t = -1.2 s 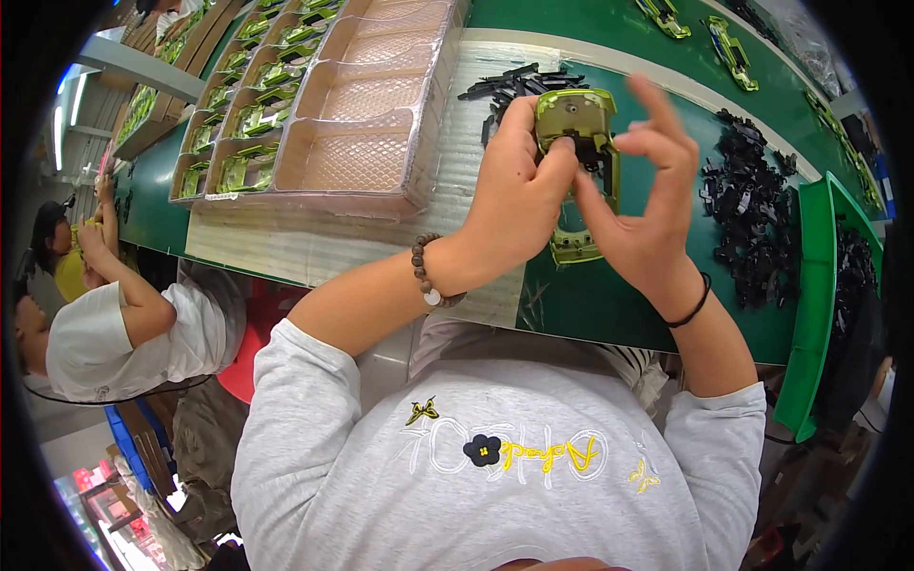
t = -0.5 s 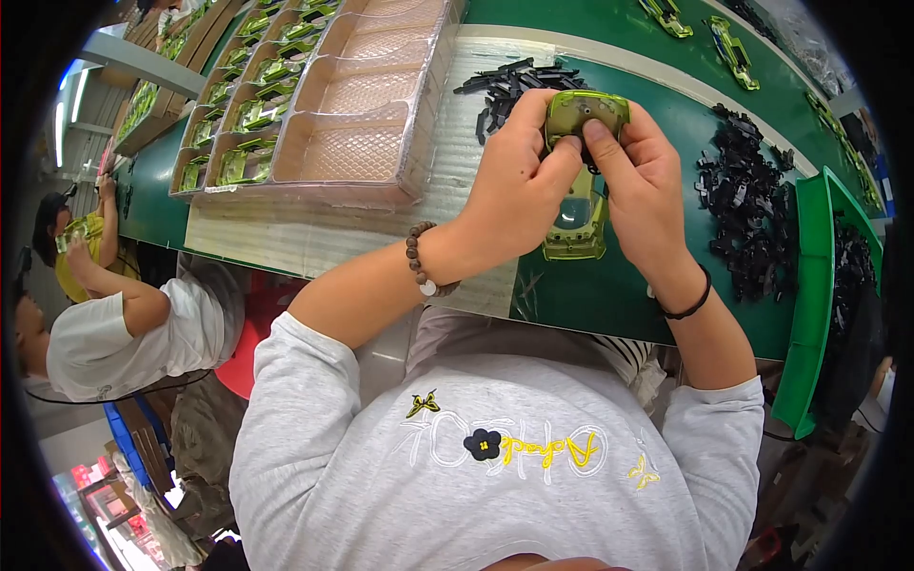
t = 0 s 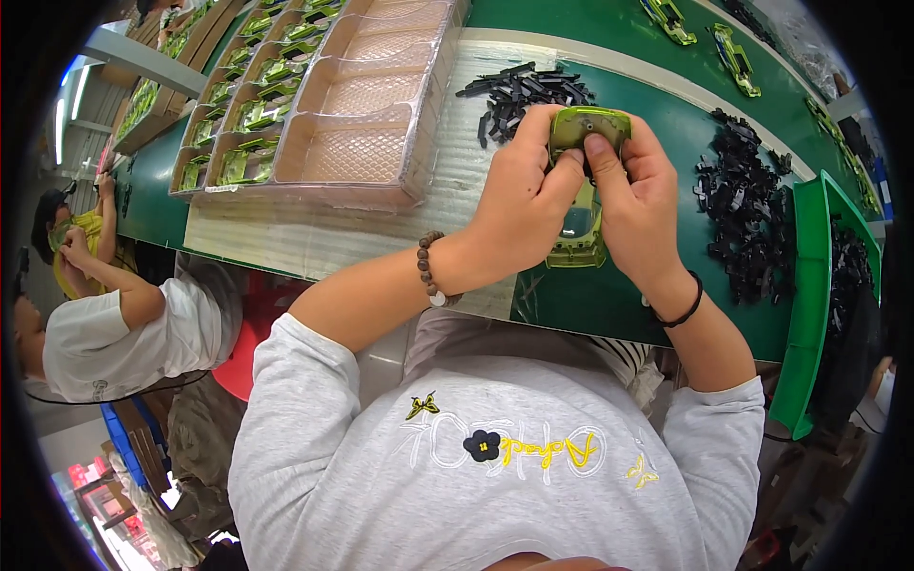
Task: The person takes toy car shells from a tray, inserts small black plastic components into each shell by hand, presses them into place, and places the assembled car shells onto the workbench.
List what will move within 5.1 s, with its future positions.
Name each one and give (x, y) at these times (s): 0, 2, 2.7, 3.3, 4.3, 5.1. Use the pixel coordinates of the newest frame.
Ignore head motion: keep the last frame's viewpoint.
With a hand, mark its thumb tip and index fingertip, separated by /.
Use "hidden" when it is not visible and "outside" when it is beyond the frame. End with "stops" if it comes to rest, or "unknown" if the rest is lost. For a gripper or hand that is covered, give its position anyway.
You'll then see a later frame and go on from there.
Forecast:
green toy car shell: (584, 183) (595, 185) (599, 172) (590, 173) (597, 169) (606, 145)
left hand: (578, 151)/(582, 129) (584, 158)/(588, 126) (580, 160)/(584, 125) (575, 158)/(577, 109) (583, 158)/(588, 116) (582, 149)/(591, 106)
right hand: (591, 138)/(580, 117) (604, 148)/(595, 115) (603, 157)/(596, 124) (601, 162)/(599, 106) (613, 162)/(618, 110) (610, 147)/(615, 106)

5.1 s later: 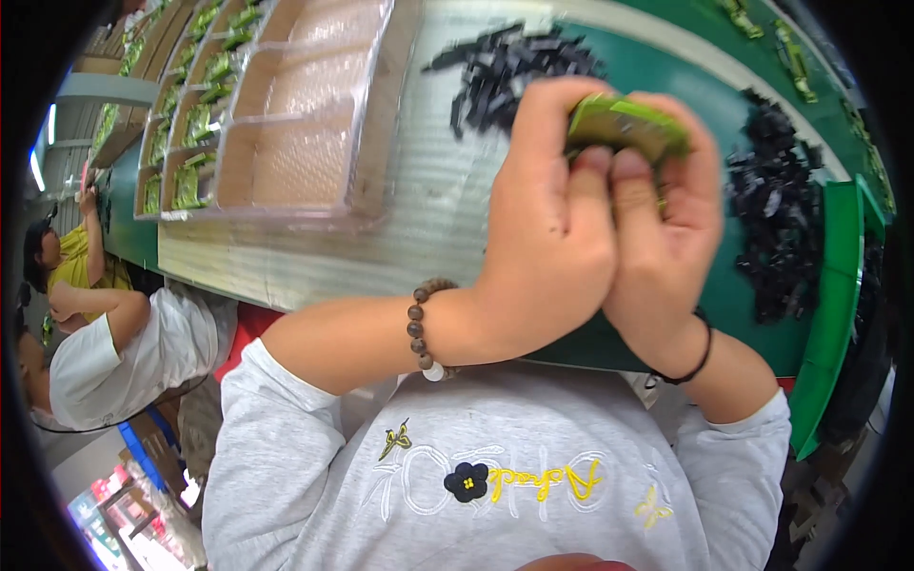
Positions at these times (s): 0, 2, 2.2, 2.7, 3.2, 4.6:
green toy car shell: (623, 154) (627, 161) (612, 189) (640, 168) (654, 176) (666, 146)
black plastic insert: hidden (622, 132) (610, 158) (633, 132) (646, 145) (665, 138)
right hand: (627, 156)/(637, 100) (635, 118)/(628, 84) (626, 135)/(626, 98) (650, 123)/(654, 80) (663, 131)/(668, 86) (686, 128)/(692, 82)

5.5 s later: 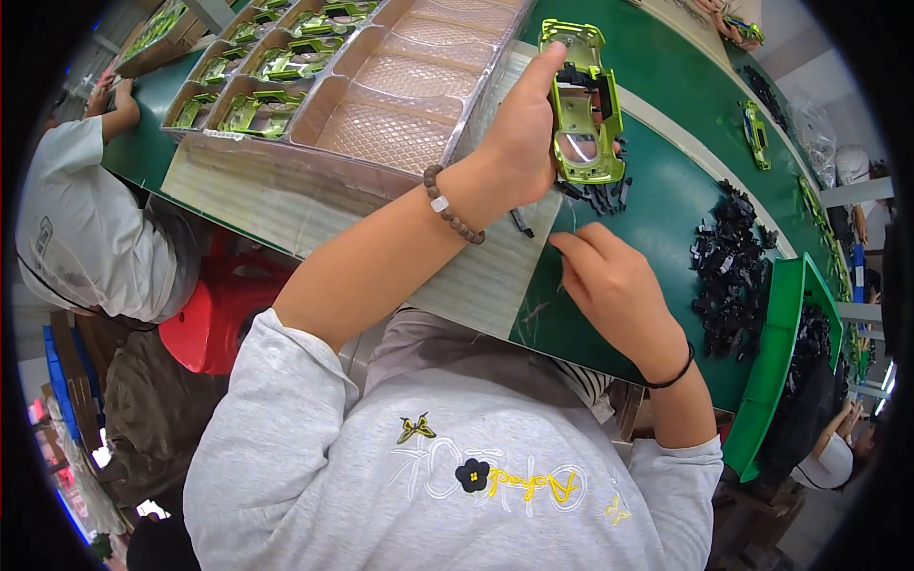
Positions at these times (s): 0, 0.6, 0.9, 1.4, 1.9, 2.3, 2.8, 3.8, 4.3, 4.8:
green toy car shell: (581, 103) (607, 147) (625, 193) (633, 213) (668, 155) (702, 82) (727, 98) stops
green toy car shell: hidden hidden hidden hidden hidden outside outside (667, 219) (612, 185) (605, 184)
black plastic insert: (583, 81) (609, 127) (631, 175) (643, 194) (683, 151) hidden hidden hidden hidden hidden
thin black plastic strip: hidden (642, 267) (667, 146) (655, 136) hidden hidden hidden hidden hidden hidden
black plastic insert: hidden hidden hidden hidden hidden hidden hidden hidden (684, 246) (659, 235)
left hand: (554, 50)/(609, 77) (589, 89)/(635, 128) (615, 128)/(644, 176) (639, 149)/(646, 179) (582, 170)/(573, 117) outside/(447, 1) outside (634, 139)/(662, 177) (600, 112)/(633, 161) (580, 117)/(629, 161)
right hand: (576, 269)/(565, 246) (636, 273)/(641, 258) (684, 172)/(677, 157) (675, 162)/(671, 133) (703, 136)/(690, 125) (706, 102)/(701, 101) (754, 166)/(742, 165) (653, 246)/(667, 194) (687, 255)/(696, 238) (684, 251)/(667, 234)

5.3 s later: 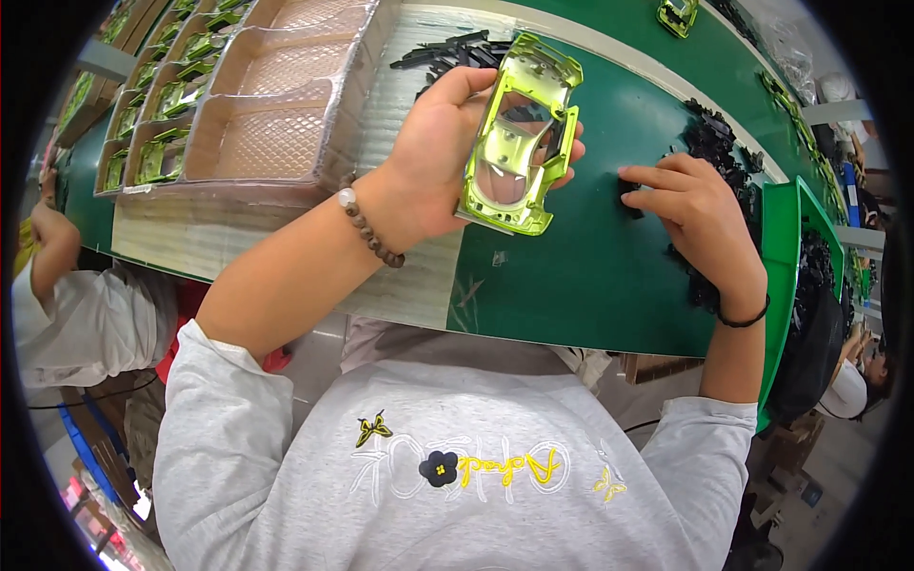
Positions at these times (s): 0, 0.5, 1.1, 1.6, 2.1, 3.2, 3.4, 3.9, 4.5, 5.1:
green toy car shell: (521, 134) (543, 136) (542, 132) (538, 150) (540, 158) (415, 16) (428, 16) (452, 53) (534, 149) (539, 192)
black plastic insert: (630, 196) (604, 165) (553, 112) (546, 136) (539, 128) (398, 2) outside hidden hidden hidden
thin black plastic strip: hidden hidden hidden hidden hidden hidden (492, 170) (492, 184) (648, 173) (558, 103)
left hand: (491, 69)/(570, 98) (524, 64)/(578, 89) (507, 74)/(567, 83) (533, 124)/(540, 90) (532, 126)/(534, 93) outside outside outside (541, 103)/(543, 88) (553, 141)/(541, 124)
right hand: (662, 207)/(645, 193) (568, 172)/(554, 139) (562, 160)/(548, 117) (546, 156)/(567, 124) (552, 121)/(544, 99) (575, 123)/(569, 105) (493, 172)/(490, 147) (519, 192)/(506, 169) (653, 179)/(647, 169) (593, 117)/(590, 93)

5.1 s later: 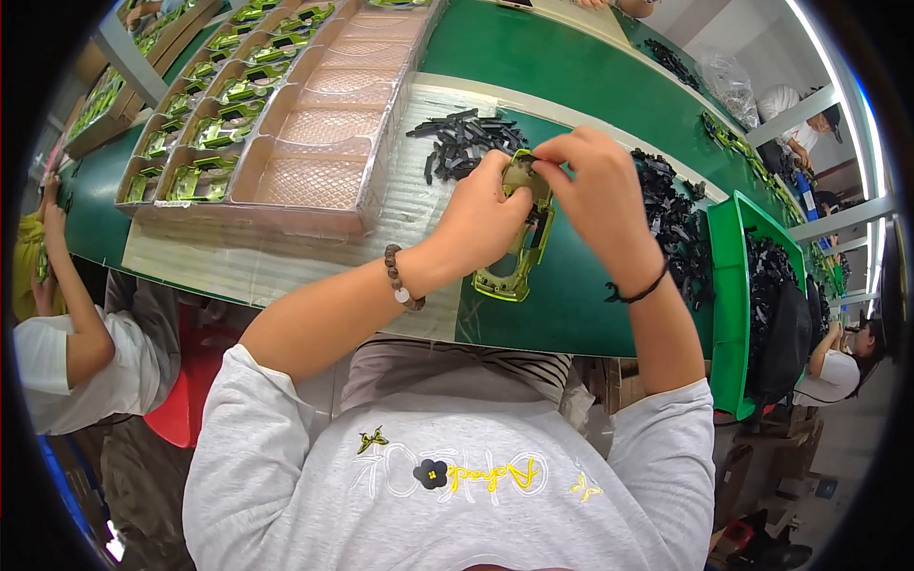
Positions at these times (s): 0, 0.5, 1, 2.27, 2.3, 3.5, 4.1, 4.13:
green toy car shell: (517, 228) (543, 147) (656, 93) stops
green toy car shell: hidden (304, 10) (304, 10) (506, 183) (504, 183) (528, 217) (531, 201) (530, 201)
black plastic insert: hidden hidden hidden (612, 212) (612, 212) (523, 193) (519, 186) (519, 187)
left hand: (525, 189)/(515, 179) (515, 177)/(491, 130) (331, 42)/(332, 37) (506, 135)/(539, 153) (504, 133)/(538, 153) (487, 114)/(553, 204) (508, 124)/(535, 195) (508, 124)/(535, 189)
right hand: (553, 168)/(549, 150) (586, 128)/(580, 124) (656, 110)/(652, 110) (644, 215)/(636, 200) (640, 214)/(631, 200) (556, 231)/(541, 203) (544, 214)/(530, 189) (544, 211)/(531, 186)

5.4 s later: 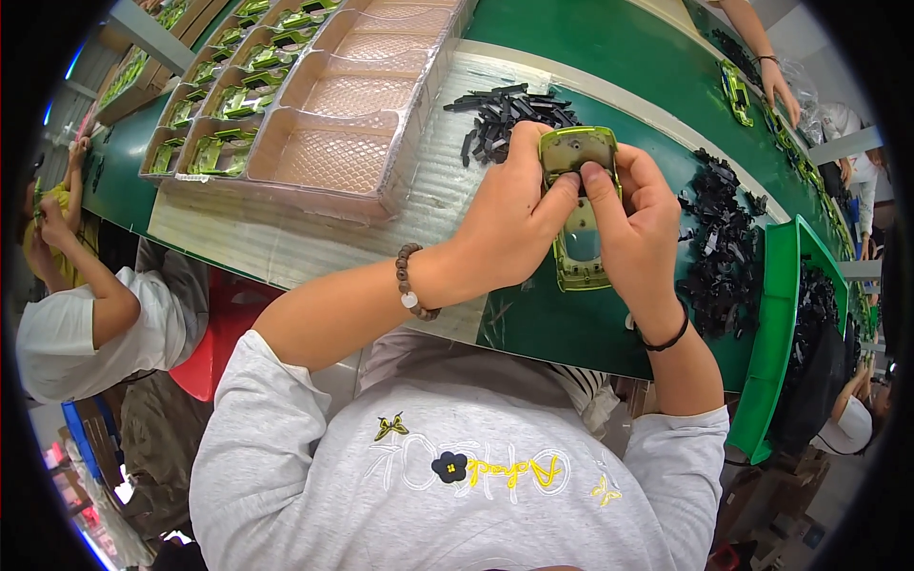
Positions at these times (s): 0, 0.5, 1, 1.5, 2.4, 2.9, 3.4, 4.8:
green toy car shell: (581, 207) (573, 196) (467, 87) (550, 163) (566, 193) (627, 38) (628, 22) (628, 22)
green toy car shell: hidden hidden hidden hidden hidden (278, 7) outside (590, 143)
black plastic insert: (581, 183) (577, 167) (447, 59) (560, 137) (590, 175) hidden hidden hidden
thin black plastic strip: hidden hidden (522, 181) (668, 184) (603, 105) hidden hidden hidden
left hand: (571, 176)/(554, 152) (564, 147)/(551, 119) (412, 35)/(466, 34) (516, 92)/(582, 110) (563, 116)/(596, 123) (339, 9)/(343, 2) outside (522, 79)/(615, 147)
right hand: (590, 166)/(587, 148) (585, 143)/(581, 121) (537, 189)/(532, 171) (667, 179)/(661, 163) (630, 108)/(622, 75) (663, 56)/(659, 56) (689, 61)/(691, 63) (628, 210)/(627, 170)

